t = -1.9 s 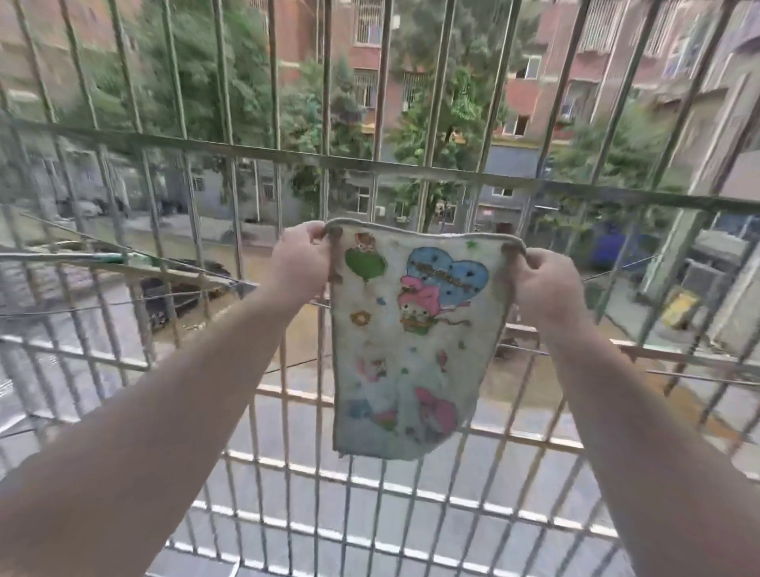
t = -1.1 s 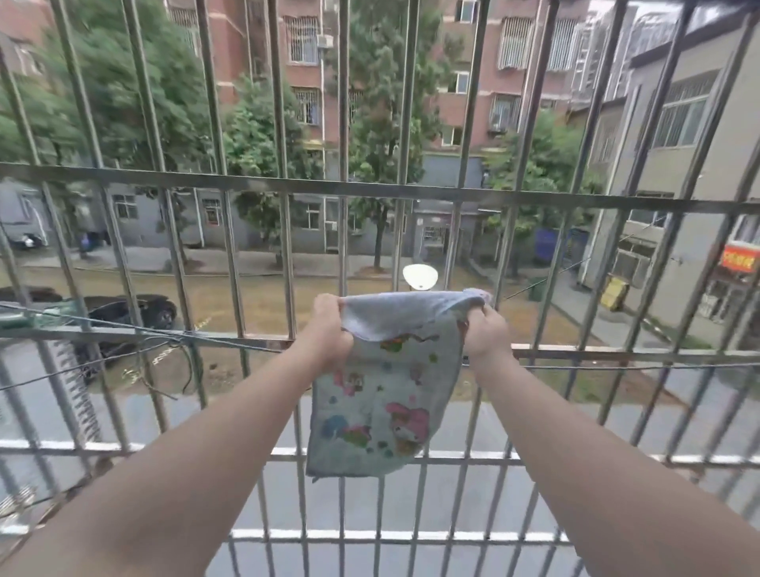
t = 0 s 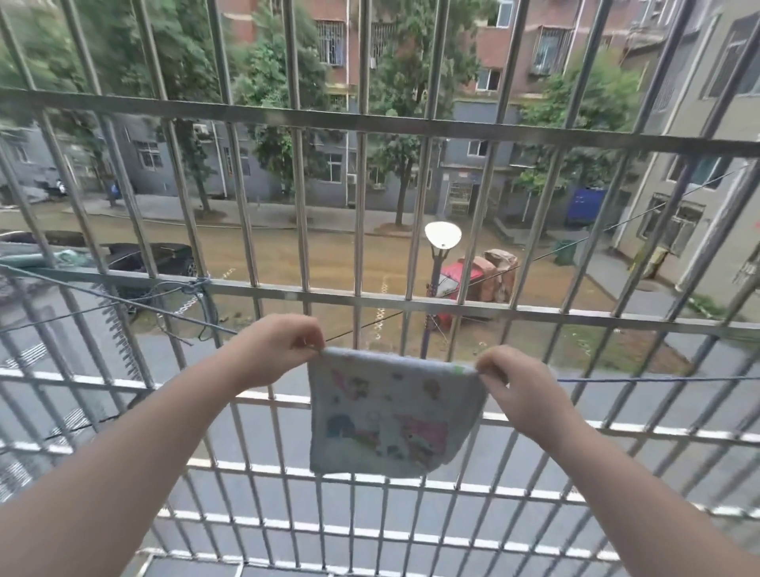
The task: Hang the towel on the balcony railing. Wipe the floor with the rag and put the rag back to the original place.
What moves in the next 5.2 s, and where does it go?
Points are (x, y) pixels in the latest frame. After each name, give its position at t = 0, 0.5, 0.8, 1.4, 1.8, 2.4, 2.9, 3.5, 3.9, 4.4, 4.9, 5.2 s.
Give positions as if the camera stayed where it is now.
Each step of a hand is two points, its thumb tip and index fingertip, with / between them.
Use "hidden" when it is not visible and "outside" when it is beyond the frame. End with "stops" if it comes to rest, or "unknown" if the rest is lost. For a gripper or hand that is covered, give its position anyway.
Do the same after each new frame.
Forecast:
white cartoon-print towel: (394, 404) (394, 422) (395, 405) (367, 373) hidden hidden hidden hidden hidden hidden hidden hidden
left hand: (313, 352)/(321, 352) (333, 353)/(335, 354) (320, 355)/(332, 348) (498, 457)/(522, 411) outside unknown
right hand: (483, 375)/(477, 376) (473, 367)/(458, 360) (487, 374)/(466, 370) outside/(700, 550) unknown

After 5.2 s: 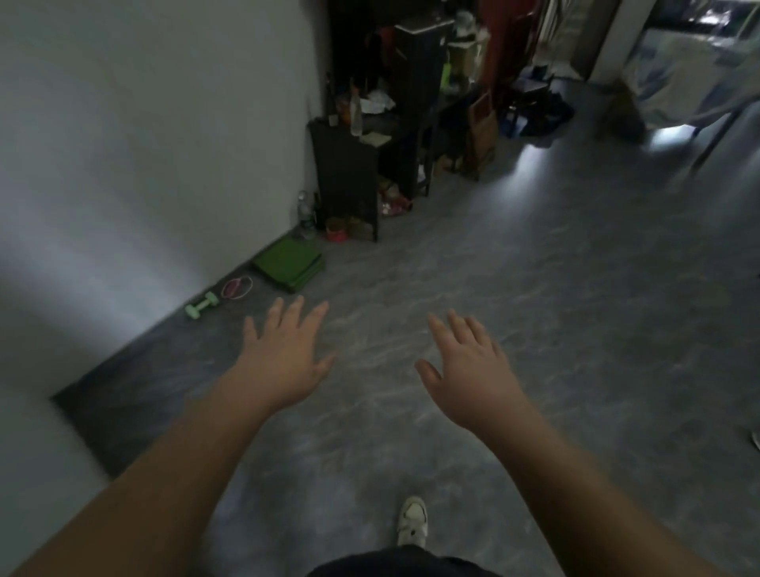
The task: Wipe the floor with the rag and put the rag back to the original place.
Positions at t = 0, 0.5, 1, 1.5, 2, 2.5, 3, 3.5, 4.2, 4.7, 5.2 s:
olive green rag: (375, 139) (375, 139) (375, 139) (375, 139) (375, 139) (372, 138) (374, 142) (403, 97) (455, 113) (475, 167) (530, 218)
left hand: (336, 346)/(322, 295) (320, 194)/(307, 170) (330, 119)/(325, 102) (360, 92)/(357, 81) (361, 108)/(360, 104) (363, 133)/(366, 132) (365, 134)/(369, 132) (397, 89)/(400, 89) (447, 101)/(465, 95) (456, 142)/(492, 135) (537, 185)/(571, 193)
right hand: (418, 356)/(434, 309) (364, 187)/(369, 164) (349, 114)/(356, 100) (375, 88)/(378, 77) (372, 102)/(376, 99) (374, 128)/(377, 124) (377, 129)/(378, 132) (397, 86)/(398, 83) (432, 106)/(440, 93) (467, 143)/(470, 151) (537, 191)/(543, 200)

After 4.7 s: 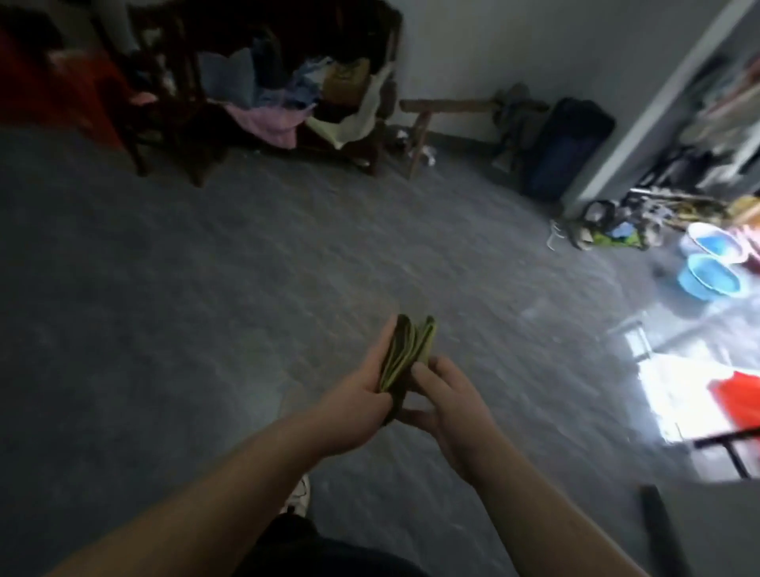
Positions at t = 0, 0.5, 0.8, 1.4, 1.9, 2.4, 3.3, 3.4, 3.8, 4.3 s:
olive green rag: (405, 357) (439, 282) (479, 250) (591, 257) (644, 256) (717, 254) (728, 312) (709, 319) (626, 348) (586, 371)
left hand: (392, 400)/(399, 315) (430, 263)/(433, 230) (483, 210)/(496, 225) (599, 231)/(613, 226) (656, 222)/(652, 223) (703, 224)/(702, 219) (710, 281)/(708, 277) (693, 289)/(690, 285) (615, 326)/(611, 321) (576, 354)/(573, 349)
right hand: (411, 368)/(400, 366) (449, 262)/(447, 259) (492, 221)/(494, 224) (618, 236)/(612, 245) (675, 250)/(680, 247) outside outside (757, 326)/(759, 324) (660, 354)/(660, 352) (612, 377)/(616, 378)

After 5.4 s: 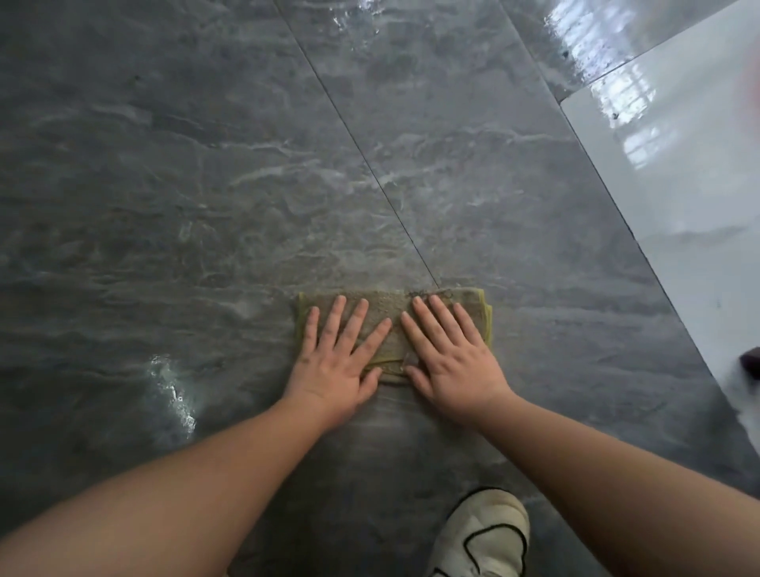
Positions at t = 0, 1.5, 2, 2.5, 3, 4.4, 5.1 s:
olive green rag: (394, 334) (343, 254) (256, 334) (395, 272) (547, 226) (442, 223) (160, 137)
left hand: (378, 371)/(382, 318) (328, 287)/(320, 232) (266, 391)/(232, 353) (384, 313)/(377, 262) (537, 245)/(548, 199) (416, 241)/(437, 195) (146, 168)/(142, 133)
right hand: (407, 366)/(409, 313) (356, 281)/(349, 236) (285, 366)/(256, 331) (416, 310)/(413, 264) (542, 253)/(572, 217) (438, 251)/(462, 213) (158, 153)/(164, 106)

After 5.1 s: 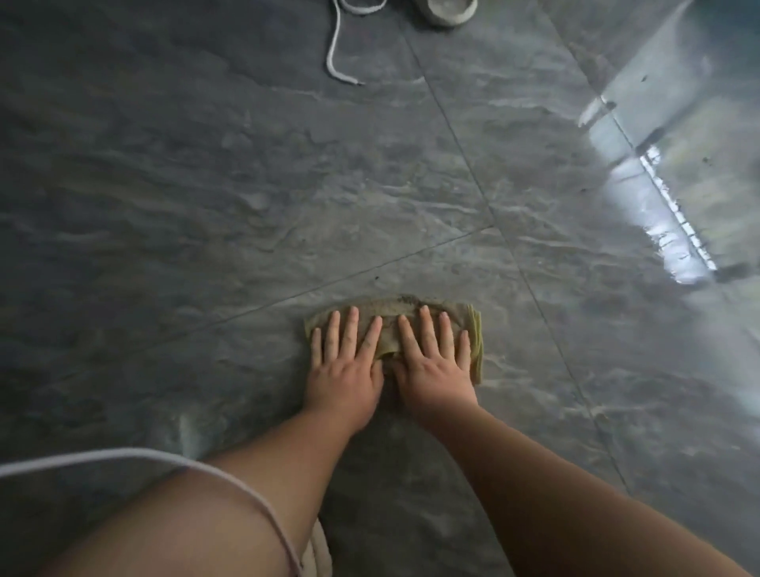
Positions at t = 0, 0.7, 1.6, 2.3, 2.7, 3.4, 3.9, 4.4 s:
olive green rag: (394, 338) (397, 345) (668, 306) (609, 247) (433, 228) (512, 373) (596, 443) (524, 295)
left hand: (378, 365)/(370, 324) (389, 369)/(383, 322) (657, 319)/(675, 283) (585, 251)/(606, 220) (412, 246)/(412, 211) (503, 417)/(502, 370) (602, 483)/(574, 427) (528, 327)/(507, 281)
right hand: (395, 356)/(405, 313) (400, 369)/(414, 330) (670, 327)/(701, 301) (617, 270)/(632, 237) (445, 249)/(444, 214) (541, 426)/(529, 372) (637, 490)/(615, 438) (544, 322)/(538, 280)

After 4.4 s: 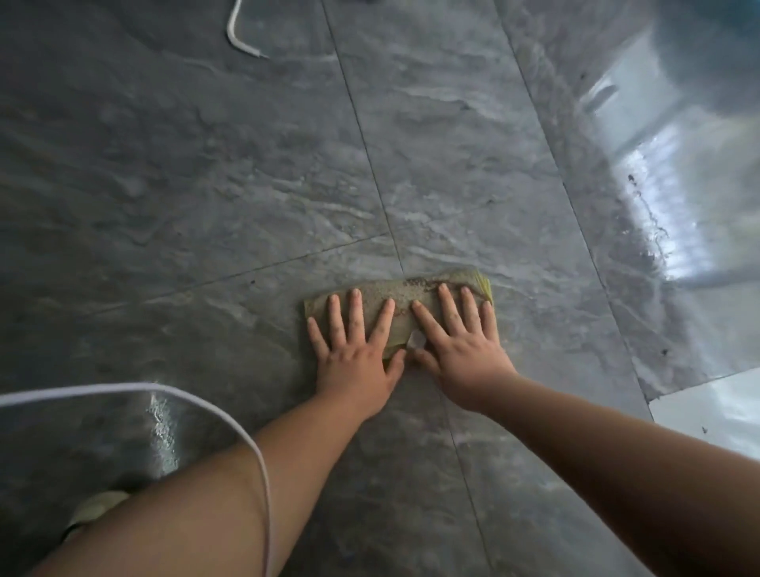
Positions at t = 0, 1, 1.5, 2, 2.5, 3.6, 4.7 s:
olive green rag: (400, 314) (600, 373) (666, 485) (669, 445) (559, 217) (403, 217) (616, 547)
left hand: (402, 348)/(385, 297) (593, 396)/(607, 347) (663, 509)/(685, 463) (644, 444)/(674, 415) (543, 223)/(560, 188) (389, 240)/(389, 197) (585, 546)/(624, 530)
right hand: (414, 345)/(419, 298) (615, 407)/(620, 368) (667, 531)/(678, 499) (678, 486)/(706, 449) (568, 240)/(582, 211) (426, 243)/(424, 207) outside/(616, 570)

